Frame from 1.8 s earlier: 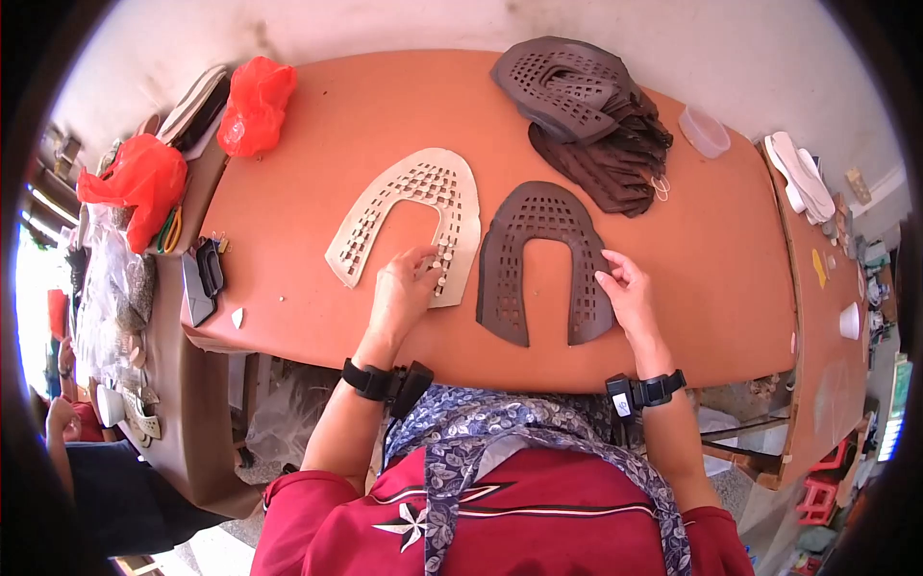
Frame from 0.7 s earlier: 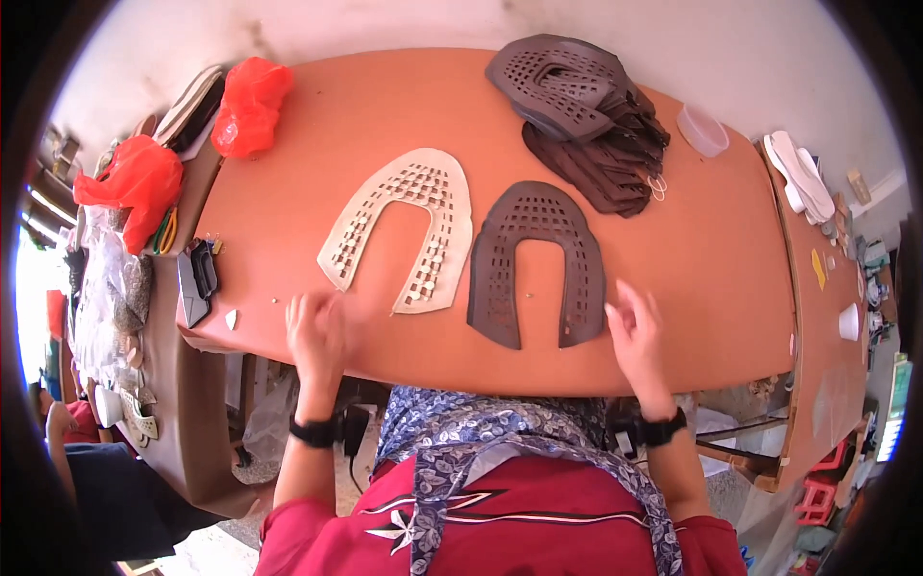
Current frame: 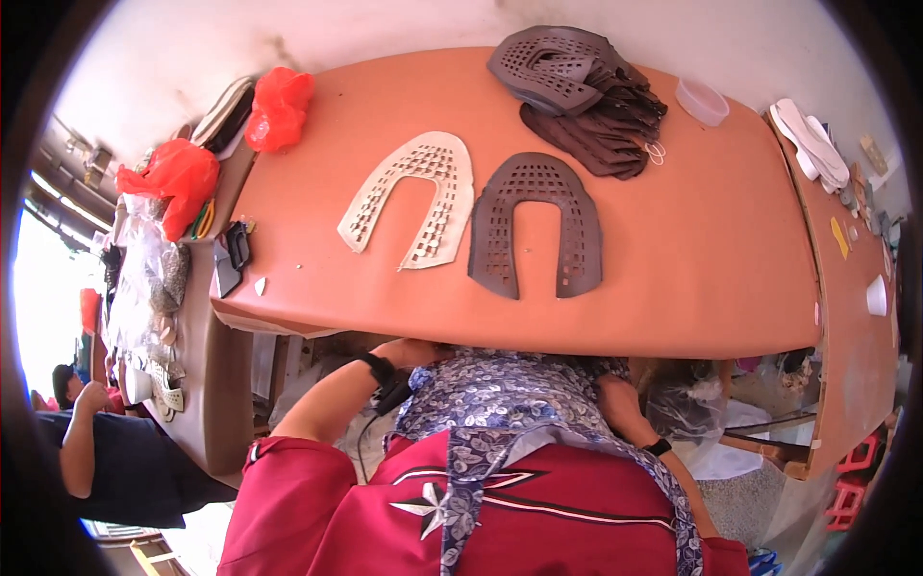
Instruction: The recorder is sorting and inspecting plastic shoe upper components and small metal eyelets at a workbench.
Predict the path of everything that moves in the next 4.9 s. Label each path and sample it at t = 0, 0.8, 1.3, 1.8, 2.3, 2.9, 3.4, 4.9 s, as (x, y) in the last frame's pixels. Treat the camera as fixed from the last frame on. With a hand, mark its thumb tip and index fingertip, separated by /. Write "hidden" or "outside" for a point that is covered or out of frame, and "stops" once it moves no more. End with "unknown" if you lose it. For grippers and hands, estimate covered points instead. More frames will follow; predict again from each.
single brown perforated shoe upper: (535, 180) (535, 180) (535, 180) (535, 180) (535, 180) (535, 180) (535, 180) (513, 186)
left hand: (449, 357)/(449, 345) (394, 369)/(396, 365) (443, 277)/(448, 239) (441, 258)/(437, 220) (399, 287)/(393, 253) (389, 284)/(380, 251) (454, 279)/(445, 235) (497, 270)/(484, 212)
right hand: (600, 394)/(600, 391) (596, 404)/(599, 398) (578, 305)/(577, 267) (571, 312)/(569, 270) (548, 305)/(543, 258) (545, 300)/(548, 255) (545, 301)/(549, 258) (540, 259)/(552, 209)

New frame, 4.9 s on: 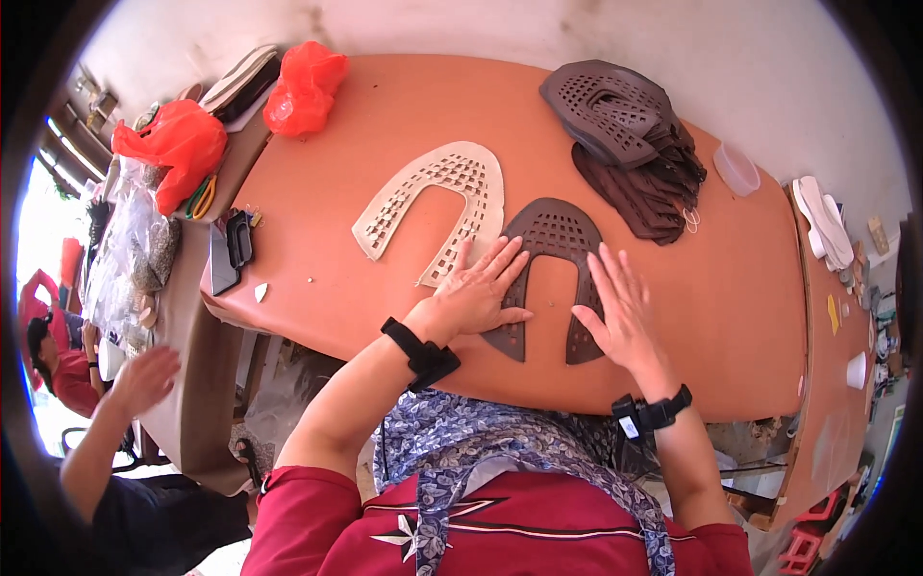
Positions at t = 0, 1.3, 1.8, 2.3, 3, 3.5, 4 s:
small clear bag of metal rivets: hidden hidden hidden hidden hidden (145, 295) (192, 202)
left hand: (527, 317)/(520, 252) (269, 233)/(264, 223) (206, 211)/(202, 205) (137, 305)/(127, 307) (126, 295)/(127, 290) (114, 288)/(118, 280) (128, 214)/(140, 198)
right hand: (573, 314)/(592, 264) (609, 301)/(626, 264) (617, 301)/(634, 268) (634, 305)/(644, 272) (607, 302)/(621, 265) (609, 302)/(627, 269) (597, 303)/(615, 265)

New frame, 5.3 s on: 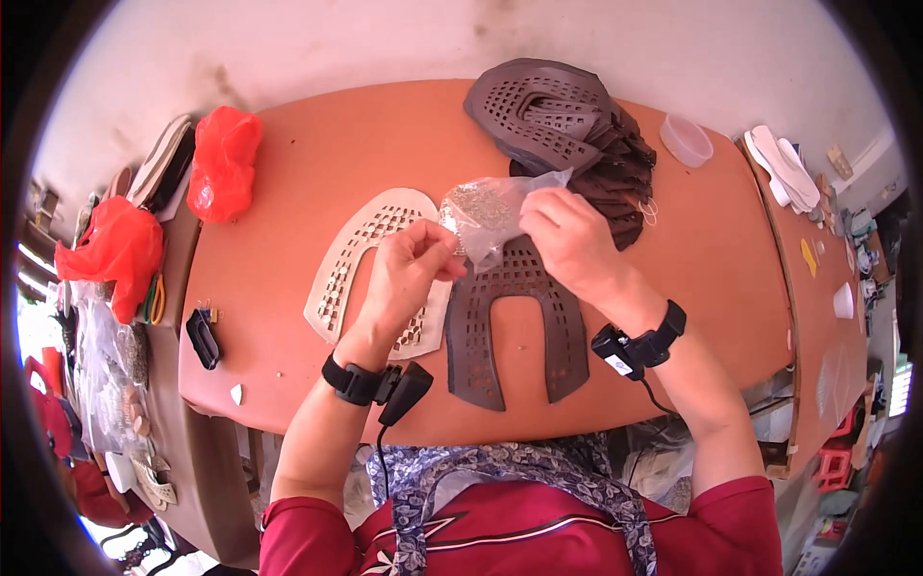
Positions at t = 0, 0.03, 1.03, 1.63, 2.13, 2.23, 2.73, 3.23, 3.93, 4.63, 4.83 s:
stack of gray-brown shoe uppers: (539, 114) (539, 114) (539, 114) (539, 114) (539, 114) (539, 114) (539, 114) (539, 114) (568, 107) (600, 125) (600, 125)
small clear bag of metal rivets: (487, 215) (487, 216) (485, 215) (500, 214) (499, 210) (501, 210) (495, 208) (483, 214) (468, 228) (491, 216) (493, 215)
left hand: (454, 246)/(456, 255) (454, 242)/(455, 251) (412, 277)/(410, 280) (499, 263)/(500, 228) (490, 246)/(492, 237) (490, 246)/(492, 236) (491, 253)/(493, 224) (474, 252)/(476, 242) (454, 265)/(459, 255) (473, 252)/(473, 246) (476, 257)/(476, 255)
right hand: (530, 241)/(523, 235) (534, 237)/(527, 232) (519, 283)/(507, 260) (531, 247)/(532, 242) (533, 266)/(522, 247) (531, 266)/(519, 245) (530, 268)/(510, 236) (558, 212)/(550, 195) (532, 165)/(520, 149) (516, 292)/(506, 270) (503, 284)/(497, 254)

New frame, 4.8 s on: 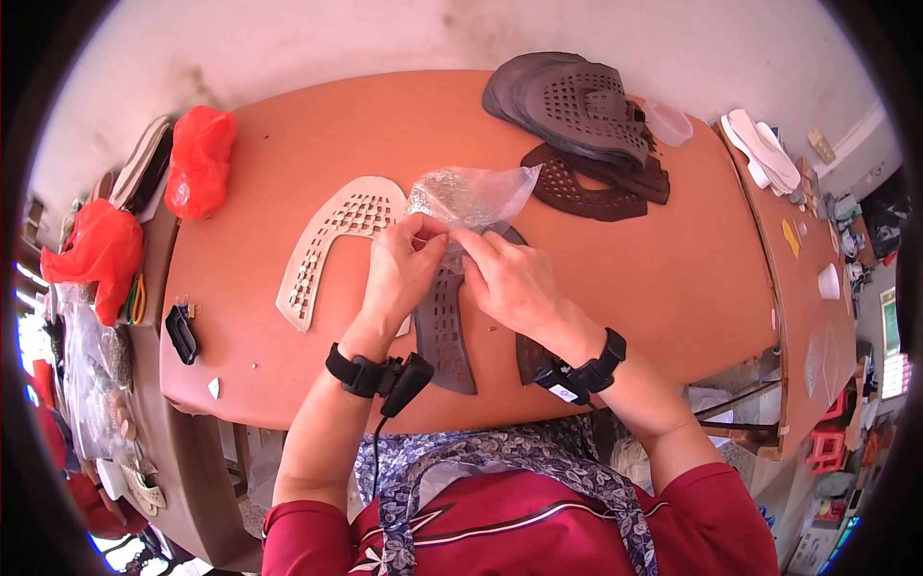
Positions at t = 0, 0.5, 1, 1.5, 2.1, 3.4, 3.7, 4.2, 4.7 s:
small clear bag of metal rivets: (461, 199) (462, 203) (464, 205) (470, 209) (458, 192) (450, 193) (448, 174) (439, 167) (446, 175)
handful of small metal rivets: hidden hidden hidden hidden hidden (486, 188) (509, 200) (495, 206) (502, 210)
left hand: (442, 237)/(442, 236) (461, 244)/(451, 238) (465, 243)/(462, 235) (460, 227)/(454, 230) (465, 214)/(462, 212) (440, 219)/(436, 165) (426, 201)/(422, 150) (415, 195)/(405, 143) (432, 225)/(429, 147)
right hand: (469, 263)/(462, 233) (483, 238)/(484, 212) (497, 236)/(490, 217) (530, 225)/(527, 216) (488, 217)/(482, 217) (471, 180)/(471, 176) (500, 190)/(500, 188) (499, 217)/(492, 201) (534, 237)/(531, 215)

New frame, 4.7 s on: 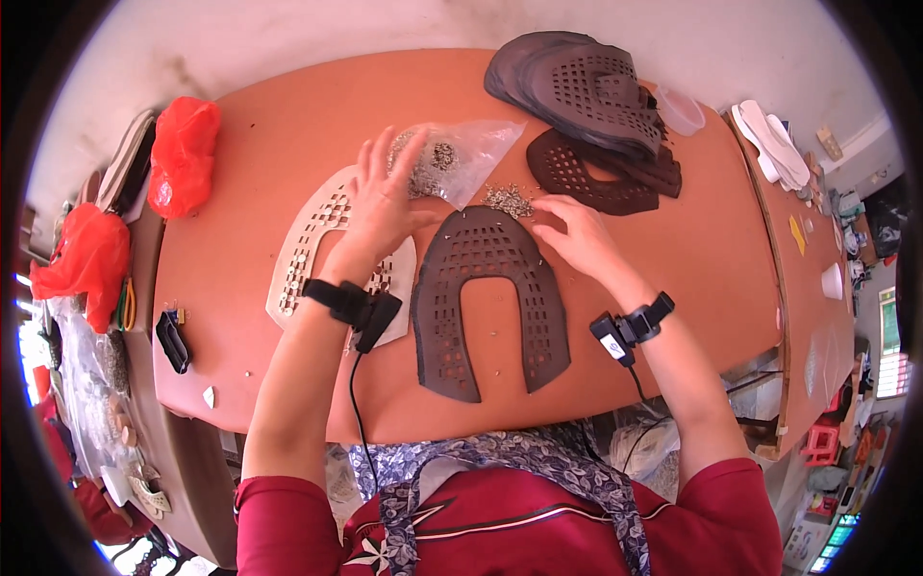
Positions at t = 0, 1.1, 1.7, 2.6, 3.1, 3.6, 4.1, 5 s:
small clear bag of metal rivets: (444, 163) (336, 148) (231, 189) (245, 158) (231, 168) stops
large clear bag of silver studs: (115, 360) (115, 360) (115, 360) (115, 360) (115, 360) (115, 360) (117, 364) (118, 386)
left hand: (430, 217)/(426, 133) (284, 134)/(296, 134) (194, 166)/(197, 155) (228, 122)/(235, 128) (151, 193)/(142, 184) (116, 354)/(99, 348) (106, 382)/(104, 377) (91, 397)/(98, 396)
right hand: (540, 230)/(536, 206) (502, 333)/(492, 324) (439, 291)/(425, 271) (520, 297)/(511, 278) (530, 294)/(519, 277) (631, 268)/(628, 252) (625, 301)/(628, 284) (617, 295)/(615, 283)

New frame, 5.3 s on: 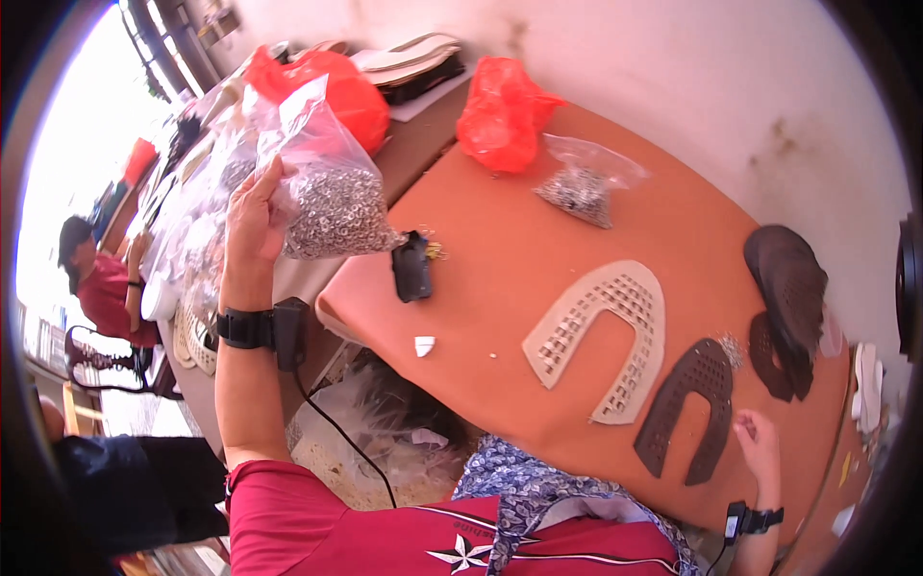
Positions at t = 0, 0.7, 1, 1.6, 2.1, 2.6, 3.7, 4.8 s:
large clear bag of silver studs: (333, 194) (670, 238) (665, 235) (656, 234) (651, 237) (649, 239) (647, 236) (642, 232)
left hand: (277, 161)/(288, 169) (634, 184)/(637, 192) (635, 191)/(637, 200) (639, 209)/(641, 215) (633, 212)/(634, 214) (627, 207)/(629, 211) (627, 210)/(628, 205) (536, 309)/(526, 286)
right hand: (737, 428)/(739, 416) (745, 419)/(746, 408) (706, 381)/(707, 357) (656, 323)/(651, 280) (651, 363)/(647, 320) (666, 427)/(672, 392) (670, 419)/(681, 380) unknown

